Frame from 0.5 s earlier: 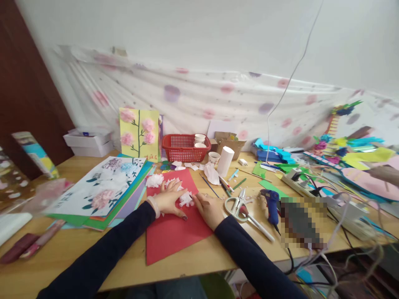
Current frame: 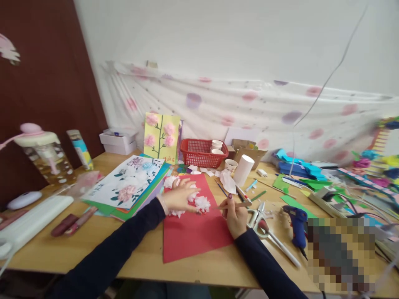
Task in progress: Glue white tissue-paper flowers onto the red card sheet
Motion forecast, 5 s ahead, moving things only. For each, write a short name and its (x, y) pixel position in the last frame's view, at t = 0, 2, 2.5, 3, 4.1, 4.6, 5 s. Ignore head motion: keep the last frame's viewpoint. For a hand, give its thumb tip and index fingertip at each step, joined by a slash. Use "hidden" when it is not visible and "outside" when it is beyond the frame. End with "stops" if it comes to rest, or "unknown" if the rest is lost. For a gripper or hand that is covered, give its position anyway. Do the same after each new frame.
thin brown craft stick tool: (229, 207) (225, 208) (226, 210) (230, 209) (224, 213) (218, 215) (220, 214)
small pale tissue-paper piece: hidden hidden hidden (144, 165) (203, 206) hidden hidden
left hand: (197, 214)/(200, 191) (132, 171)/(129, 170) (132, 160)/(131, 159) (148, 166)/(144, 167) (200, 204)/(201, 208) (194, 224)/(200, 195) (196, 225)/(199, 197)
right hand: (230, 196)/(221, 208) (222, 198)/(217, 208) (221, 198)/(216, 207) (230, 197)/(215, 202) (223, 198)/(211, 212) (211, 202)/(206, 213) unknown

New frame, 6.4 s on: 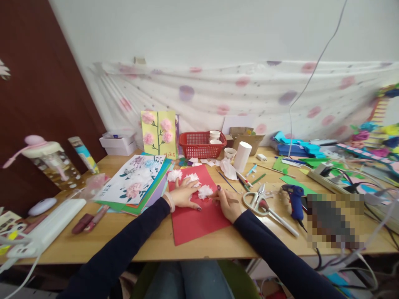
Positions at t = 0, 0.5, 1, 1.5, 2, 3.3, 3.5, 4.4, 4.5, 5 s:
left hand: (202, 211)/(202, 188) (174, 176)/(176, 172) (115, 182)/(117, 180) (116, 180)/(116, 179) (119, 175)/(114, 177) (198, 198)/(202, 192) (204, 196)/(209, 190) (204, 211)/(204, 185) stops
right hand: (218, 187)/(211, 199) (225, 184)/(216, 199) (220, 186)/(215, 202) (220, 186)/(215, 201) (220, 186)/(216, 201) (222, 182)/(216, 197) (224, 180)/(216, 195) (216, 186)/(212, 199) stops

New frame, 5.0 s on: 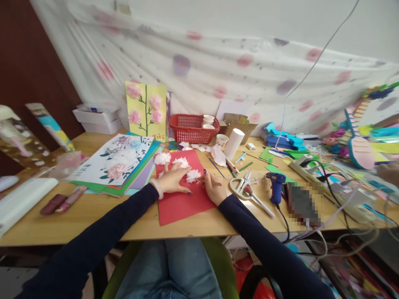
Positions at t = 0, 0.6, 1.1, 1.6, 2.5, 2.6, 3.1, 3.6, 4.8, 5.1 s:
thin brown craft stick tool: (209, 182) (216, 183) (217, 183) (219, 181) (220, 175) (226, 178) (214, 177) hidden (220, 179) (219, 179)
left hand: (190, 194)/(192, 169) (136, 144)/(142, 142) (114, 148)/(114, 141) (133, 151)/(133, 145) (197, 176)/(201, 169) (197, 175)/(201, 169) (192, 194)/(192, 162) (191, 199)/(192, 165) (110, 144)/(109, 143) (111, 150)/(107, 149)
right hand: (204, 171)/(199, 182) (214, 169)/(204, 184) (212, 171)/(203, 184) (217, 167)/(206, 183) (221, 162)/(208, 175) (225, 163)/(210, 176) (211, 166)/(203, 180) unknown

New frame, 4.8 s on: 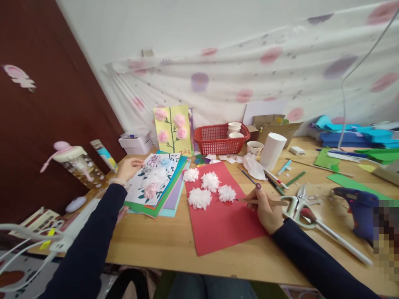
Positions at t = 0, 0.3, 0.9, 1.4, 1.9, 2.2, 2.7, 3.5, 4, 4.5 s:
thin brown craft stick tool: (263, 202) (261, 203) (261, 204) (258, 202) (257, 197) (262, 202) (250, 203) (263, 203) (258, 199) (247, 200)
left hand: (145, 166)/(144, 165) (146, 171)/(143, 170) (143, 161)/(142, 162) (210, 190)/(207, 188) (233, 201)/(232, 203) (235, 197)/(233, 199) (229, 213)/(224, 184) (229, 217)/(223, 185) (229, 216)/(222, 186) (226, 213)/(222, 187)
right hand: (257, 186)/(247, 204) (255, 186)/(247, 205) (256, 187)/(246, 205) (252, 186)/(244, 203) (253, 182)/(242, 198) (256, 185)/(243, 202) (241, 189)/(238, 203) (259, 187)/(246, 200) (252, 184)/(243, 199) (238, 188)/(237, 200)

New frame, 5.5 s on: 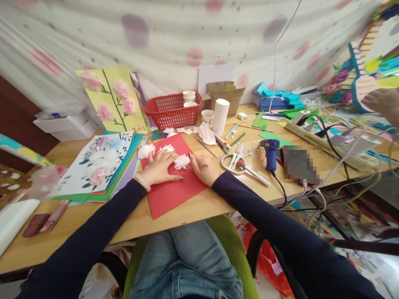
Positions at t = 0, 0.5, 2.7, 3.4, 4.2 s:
thin brown craft stick tool: (197, 164) (213, 158) (206, 165) (207, 161) hidden
small pale tissue-paper piece: hidden hidden (125, 153) (183, 166) hidden
right hand: (188, 156)/(189, 167) (210, 143)/(201, 159) (197, 152)/(194, 169) (199, 148)/(194, 164) unknown

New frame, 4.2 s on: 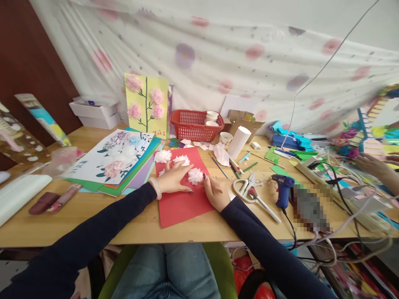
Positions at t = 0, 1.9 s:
left hand: (192, 193)/(194, 166) (115, 139)/(123, 132)

